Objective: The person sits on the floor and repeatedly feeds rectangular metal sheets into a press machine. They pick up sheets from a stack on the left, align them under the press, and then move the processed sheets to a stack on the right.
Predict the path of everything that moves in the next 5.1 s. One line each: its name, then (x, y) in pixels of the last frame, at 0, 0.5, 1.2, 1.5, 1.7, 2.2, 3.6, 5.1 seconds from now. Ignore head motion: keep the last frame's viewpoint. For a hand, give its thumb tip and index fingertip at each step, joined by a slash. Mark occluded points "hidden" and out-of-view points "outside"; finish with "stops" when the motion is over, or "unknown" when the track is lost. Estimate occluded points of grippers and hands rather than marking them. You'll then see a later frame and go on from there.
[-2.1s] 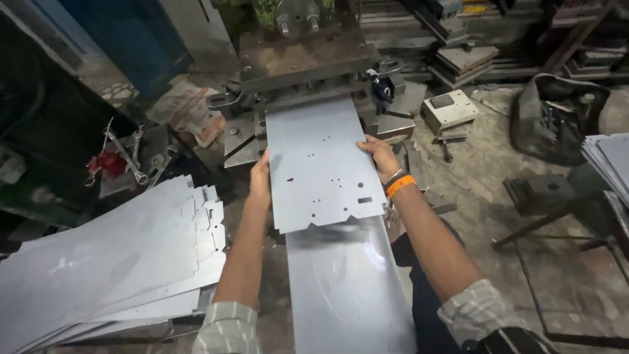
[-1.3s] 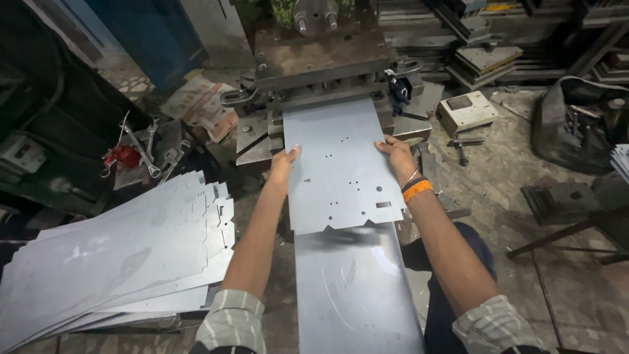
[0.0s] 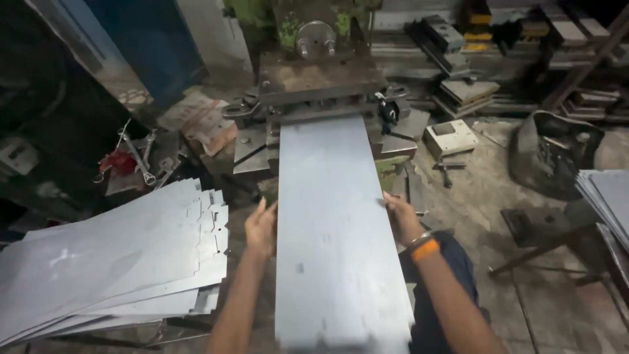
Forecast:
punched grey metal sheet: (332, 221) (339, 260) (323, 248) stops
punched grey metal sheet: (103, 256) (103, 256) (103, 256) (103, 256) (110, 258) (175, 249) (330, 209) (325, 172)
left hand: (264, 199)/(290, 196) (295, 258)/(298, 249) (223, 233)/(218, 227) (215, 244)/(182, 242) (226, 247)/(210, 237) (161, 272)/(163, 265) (266, 200)/(289, 203) (289, 161)/(293, 159)
right hand: (388, 199)/(376, 194) (371, 237)/(367, 228) (325, 228)/(324, 216) (254, 250)/(254, 235) (238, 251)/(243, 246) (288, 231)/(276, 248) (372, 203)/(365, 197) (359, 152)/(357, 150)

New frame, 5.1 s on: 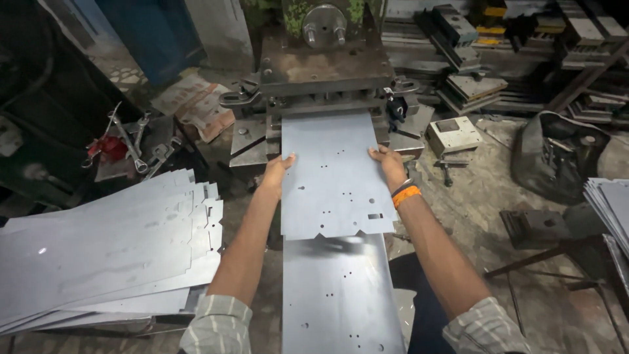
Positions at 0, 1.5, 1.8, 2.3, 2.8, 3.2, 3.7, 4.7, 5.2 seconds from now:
punched grey metal sheet: (332, 169) (341, 248) (340, 245) stops
streaked punched metal sheet: hidden hidden hidden hidden hidden (93, 254) (142, 242) (336, 262) (371, 230)
left hand: (295, 156)/(298, 153) (306, 233)/(308, 228) (303, 221)/(305, 219) (258, 208)/(257, 206) (212, 184)/(216, 192) (173, 218)/(146, 212) (180, 243)/(149, 249) (296, 270)/(298, 256) (327, 232)/(330, 225)
right hand: (370, 150)/(367, 147) (374, 232)/(372, 225) (367, 221)/(370, 211) (334, 206)/(341, 196) (261, 210)/(259, 208) (257, 218)/(257, 216) (243, 221)/(244, 221) (381, 250)/(373, 235) (422, 244)/(412, 232)

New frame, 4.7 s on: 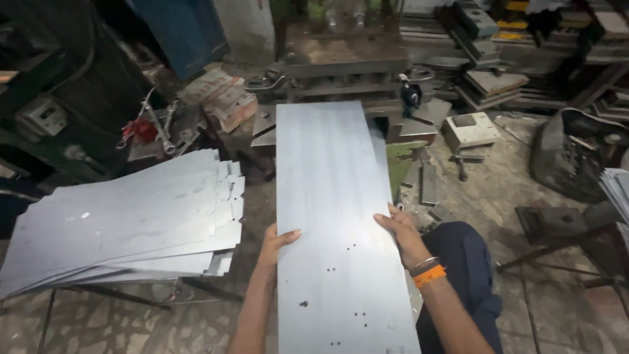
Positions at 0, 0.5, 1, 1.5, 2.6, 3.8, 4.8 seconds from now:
streaked punched metal sheet: (332, 226) (369, 190) (357, 135) (362, 134) (365, 137) (374, 200) (354, 124)
left hand: (296, 233)/(300, 223) (326, 200)/(330, 196) (309, 133)/(319, 137) (319, 130)/(322, 136) (320, 133)/(321, 140) (319, 182)/(310, 177) (209, 195)/(185, 187)
right hand: (376, 218)/(370, 206) (414, 215)/(407, 205) (389, 129)/(383, 129) (389, 129)/(385, 129) (389, 134)/(389, 129) (379, 185)/(394, 173) (263, 205)/(262, 192)

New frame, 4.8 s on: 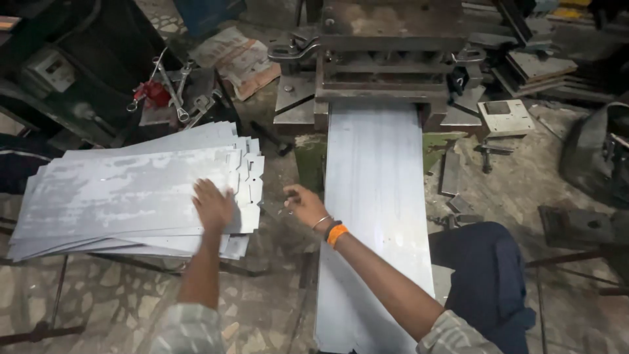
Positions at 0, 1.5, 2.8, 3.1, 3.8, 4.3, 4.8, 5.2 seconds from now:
mottled punched metal sheet: (133, 195) (368, 216) (384, 139) (386, 139) (386, 140) (384, 145) (384, 160) (391, 228)
left hand: (225, 186)/(200, 175) (322, 214)/(324, 205) (349, 113)/(349, 113) (352, 113)/(351, 112) (351, 114)/(351, 118) (350, 116)/(347, 119) (350, 138)/(346, 128) (346, 224)/(347, 215)
right hand: (286, 203)/(285, 188) (423, 216)/(415, 206) (427, 118)/(425, 108) (430, 117)/(427, 108) (428, 120)/(423, 114) (427, 123)/(422, 118) (431, 144)/(426, 131) (430, 227)/(428, 210)

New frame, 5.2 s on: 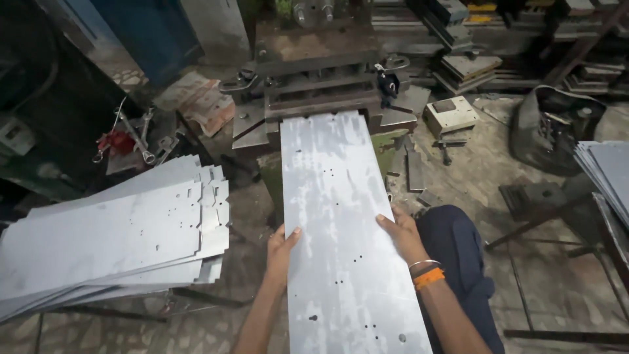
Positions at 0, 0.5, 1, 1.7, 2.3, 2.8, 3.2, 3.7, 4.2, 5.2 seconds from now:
mottled punched metal sheet: (342, 226) (339, 221) (344, 218) (345, 214) (386, 261) (542, 271) outside outside outside outside
bundle of punched metal sheets: (339, 260) (339, 260) (344, 223) (345, 216) (386, 262) (540, 271) outside outside outside outside
left hand: (299, 231)/(301, 222) (299, 217)/(276, 209) (305, 209)/(306, 203) (301, 197)/(306, 198) (335, 230)/(339, 229) (452, 241)/(448, 235) (529, 233)/(517, 225) outside (628, 268)/(601, 246) unknown
right hand: (379, 218)/(377, 203) (366, 208)/(393, 184) (375, 197)/(371, 193) (369, 186)/(364, 187) (418, 235)/(407, 227) (541, 249)/(522, 243) outside/(614, 246) outside outside (514, 188)/(518, 168)

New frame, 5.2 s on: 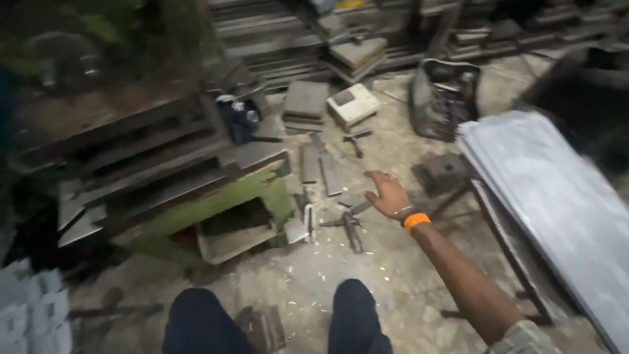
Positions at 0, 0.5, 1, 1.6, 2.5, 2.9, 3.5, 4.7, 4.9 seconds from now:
pale punched metal sheet: hidden hidden outside outside outside (131, 329) (176, 307) (164, 215) (170, 211)
right hand: (367, 195)/(366, 174) (190, 230)/(172, 208) (72, 319)/(51, 298) (99, 299)/(108, 297) (160, 312)/(153, 308) (206, 284)/(203, 270) (244, 260)/(238, 245) (219, 162)/(215, 158) (220, 159)/(217, 156)

